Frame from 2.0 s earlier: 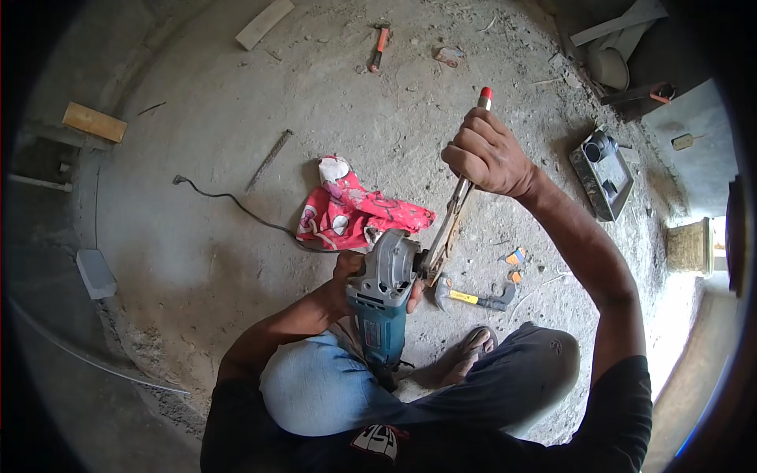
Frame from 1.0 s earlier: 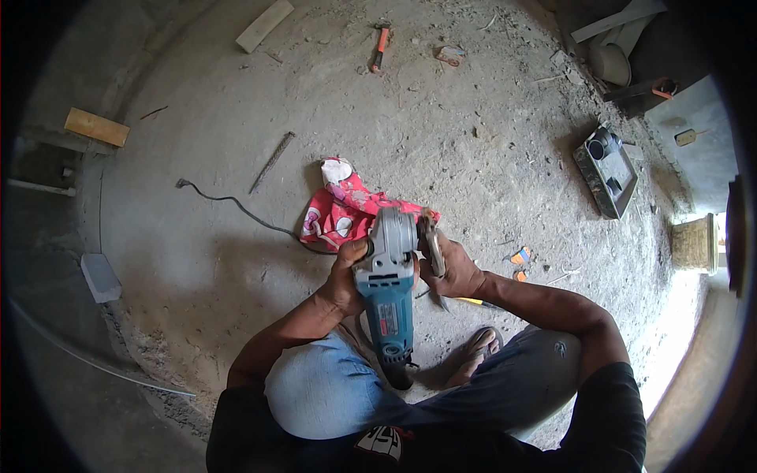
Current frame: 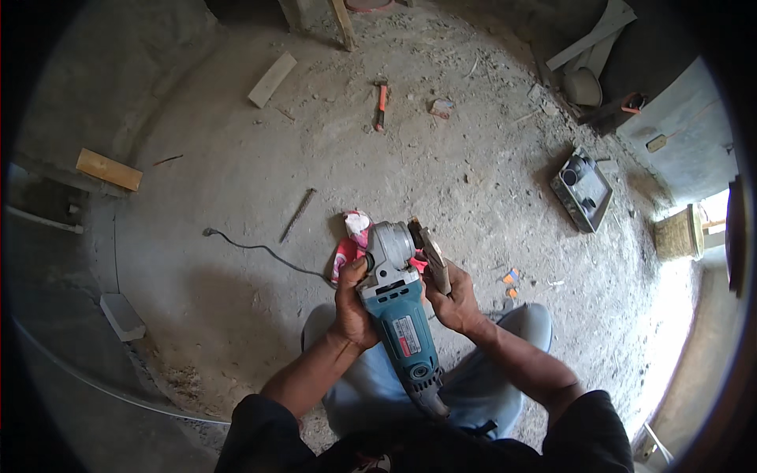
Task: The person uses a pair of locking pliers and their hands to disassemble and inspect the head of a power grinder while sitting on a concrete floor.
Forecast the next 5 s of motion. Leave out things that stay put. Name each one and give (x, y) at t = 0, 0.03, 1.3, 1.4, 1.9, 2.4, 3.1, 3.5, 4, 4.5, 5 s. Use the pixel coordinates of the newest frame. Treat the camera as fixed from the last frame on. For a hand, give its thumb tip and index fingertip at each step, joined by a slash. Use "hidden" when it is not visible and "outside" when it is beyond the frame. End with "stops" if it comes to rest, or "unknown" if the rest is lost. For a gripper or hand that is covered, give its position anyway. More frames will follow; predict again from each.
teal angle grinder with silver head: (399, 313) (398, 319) (395, 341) (391, 340) (380, 338) (377, 341) (386, 335) (399, 331) (417, 326) (447, 291) (451, 337)
locking pliers with red-tipped handle: (434, 258) (435, 265) (435, 289) (431, 287) (423, 288) (426, 294) (435, 285) (443, 280) (458, 266) (493, 223) (460, 253)
left hand: (347, 259)/(409, 261) (349, 263)/(409, 265) (360, 294)/(412, 307) (355, 293)/(411, 307) (343, 294)/(402, 311) (334, 298)/(404, 306) (339, 292)/(418, 295) (362, 287)/(430, 296) (391, 272)/(444, 276) (437, 265)/(481, 245) (449, 359)/(461, 315)
right hand: (421, 288)/(418, 264) (422, 290)/(419, 267) (411, 286)/(418, 273) (407, 289)/(418, 275) (410, 282)/(415, 271) (414, 284)/(423, 270) (430, 275)/(438, 253) (438, 272)/(438, 247) (457, 236)/(439, 233) (455, 196)/(445, 178) (433, 232)/(436, 183)

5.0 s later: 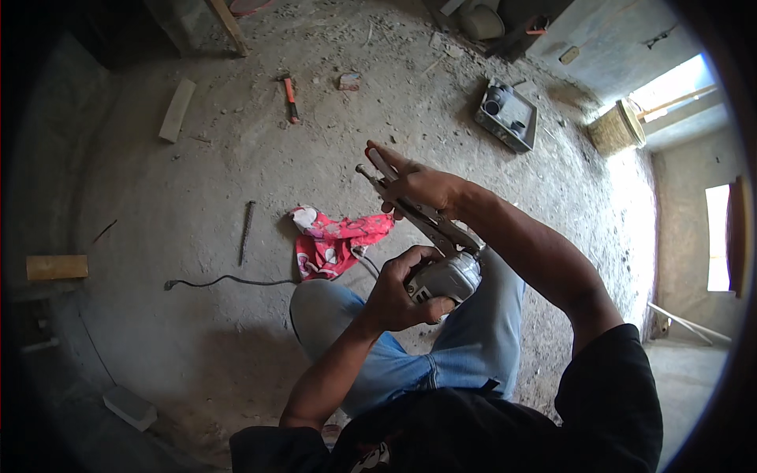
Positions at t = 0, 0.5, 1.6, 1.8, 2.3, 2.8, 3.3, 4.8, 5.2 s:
teal angle grinder with silver head: (440, 284) (432, 299) (446, 284) (448, 283) (457, 288) (448, 288) (453, 286) (465, 292) (466, 287)
locking pliers with red-tipped handle: (416, 206) (422, 226) (426, 219) (425, 220) (443, 220) (439, 218) (441, 220) (462, 226) (465, 221)
left hand: (448, 304)/(440, 261) (433, 317)/(436, 275) (456, 303)/(449, 261) (456, 302)/(448, 262) (462, 308)/(455, 268) (460, 306)/(448, 265) (464, 304)/(450, 263) (469, 310)/(460, 267) (469, 314)/(463, 269)
right hand: (384, 196)/(370, 150) (387, 211)/(392, 213) (379, 208)/(395, 221) (379, 205)/(395, 219) (403, 196)/(415, 213) (397, 191)/(411, 208) (398, 194)/(413, 210) (431, 200)/(428, 204) (437, 198)/(430, 197)

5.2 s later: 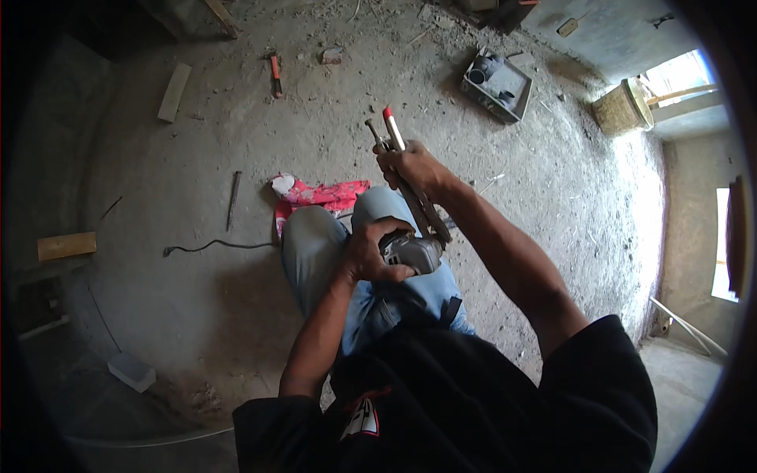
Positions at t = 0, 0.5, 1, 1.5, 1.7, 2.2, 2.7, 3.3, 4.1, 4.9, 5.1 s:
teal angle grinder with silver head: (408, 253) (397, 261) (403, 256) (399, 249) (391, 248) (392, 242) (390, 239) (389, 238) (383, 239) (378, 234) (380, 234)
locking pliers with red-tipped handle: (412, 187) (401, 189) (402, 186) (403, 181) (401, 180) (402, 177) stops
left hand: (407, 280)/(409, 236) (405, 278)/(399, 237) (414, 273)/(408, 236) (409, 264)/(373, 230) (402, 262)/(355, 233) (398, 257)/(383, 245) (401, 255)/(392, 251) (398, 252)/(366, 222) (390, 257)/(384, 251) stops
right hand: (380, 164)/(377, 164) (369, 160)/(367, 155) (366, 155)/(367, 164) (368, 149)/(374, 163) (365, 148)/(375, 163) (367, 144)/(378, 160) stops

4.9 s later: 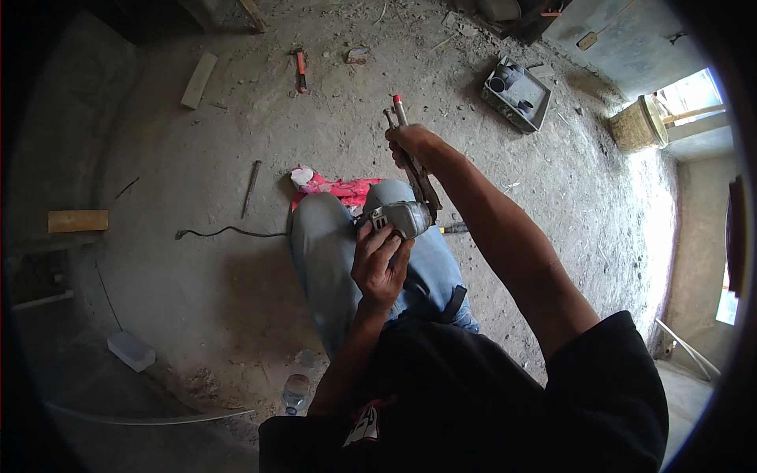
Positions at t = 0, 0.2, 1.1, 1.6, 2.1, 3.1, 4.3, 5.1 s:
teal angle grinder with silver head: (392, 220) (393, 220) (396, 224) (394, 226) (390, 224) (363, 207) (367, 202) (370, 198)
locking pliers with red-tipped handle: (415, 166) (416, 166) (415, 165) (412, 163) (413, 150) (373, 105) (382, 101) (393, 102)
left hand: (408, 240)/(397, 238) (403, 240)/(395, 237) (406, 245)/(400, 199) (401, 246)/(405, 212) (394, 239)/(398, 208) (350, 180)/(367, 175) (349, 157)/(377, 160) (355, 160)/(381, 162)
right hand: (391, 139)/(394, 148) (389, 138)/(395, 149) (387, 131)/(393, 144) (387, 128)/(393, 143) (386, 106)/(385, 114) (346, 60)/(350, 68) (354, 50)/(361, 63) (377, 48)/(381, 61)

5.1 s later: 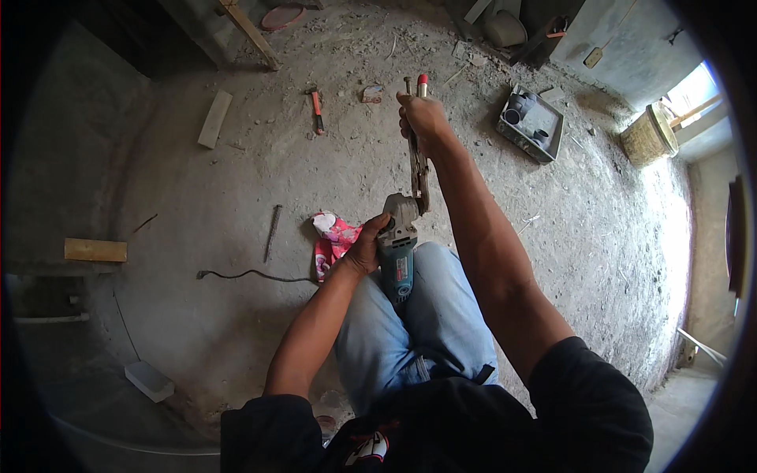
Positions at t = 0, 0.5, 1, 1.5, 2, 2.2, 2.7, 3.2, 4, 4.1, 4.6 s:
teal angle grinder with silver head: (397, 250) (398, 251) (401, 252) (406, 251) stops
locking pliers with red-tipped handle: (418, 151) (419, 152) (427, 157) (429, 152) (438, 155) (438, 159) (445, 164) (448, 168) (442, 164) stops
left hand: (382, 213)/(406, 212) (383, 215)/(407, 214) (387, 219)/(413, 218) (396, 224)/(416, 222) (403, 226)/(419, 223) (403, 228)/(418, 223) (406, 232)/(423, 225) (409, 238)/(424, 224) (415, 246)/(415, 209) (416, 247)/(418, 209) (412, 239)/(419, 207)
right hand: (397, 94)/(402, 108) (400, 93)/(403, 108) (410, 95)/(412, 108) (417, 73)/(412, 96) (419, 85)/(419, 98) (424, 88)/(424, 100) (438, 98)/(433, 106) (443, 108)/(436, 108) (432, 98)/(426, 102) stops

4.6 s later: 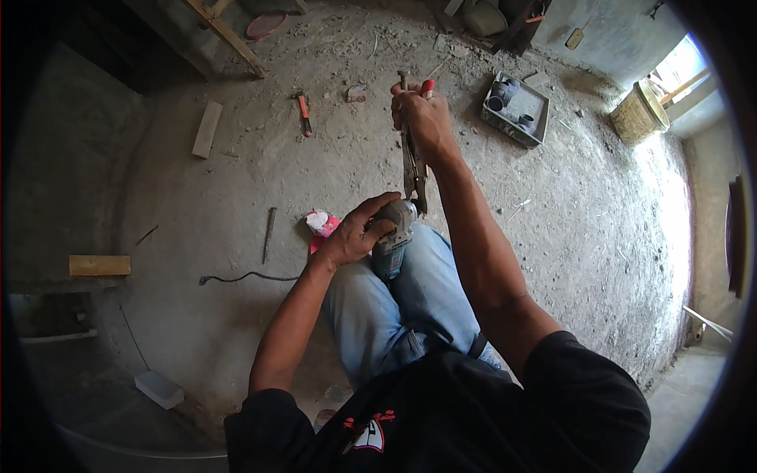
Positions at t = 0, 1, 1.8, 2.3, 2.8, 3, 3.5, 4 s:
teal angle grinder with silver head: (392, 240) (390, 233) (388, 218) (393, 226) (391, 223) (387, 221) (382, 233) (394, 226)
locking pliers with red-tipped handle: (413, 149) (408, 143) (404, 141) (403, 142) (398, 136) (389, 135) (378, 156) (393, 152)
left hand: (392, 226)/(397, 195) (390, 214)/(386, 191) (384, 216)/(381, 213) (411, 228)/(381, 207) (404, 221)/(375, 201) (401, 218)/(369, 198) (394, 228)/(363, 212) (405, 223)/(376, 206)
right hand: (397, 92)/(391, 97) (387, 84)/(388, 94) (382, 87)/(383, 98) (380, 86)/(382, 101) (373, 85)/(378, 97) (368, 90)/(371, 102) (351, 113)/(352, 122) (362, 112)/(368, 120)

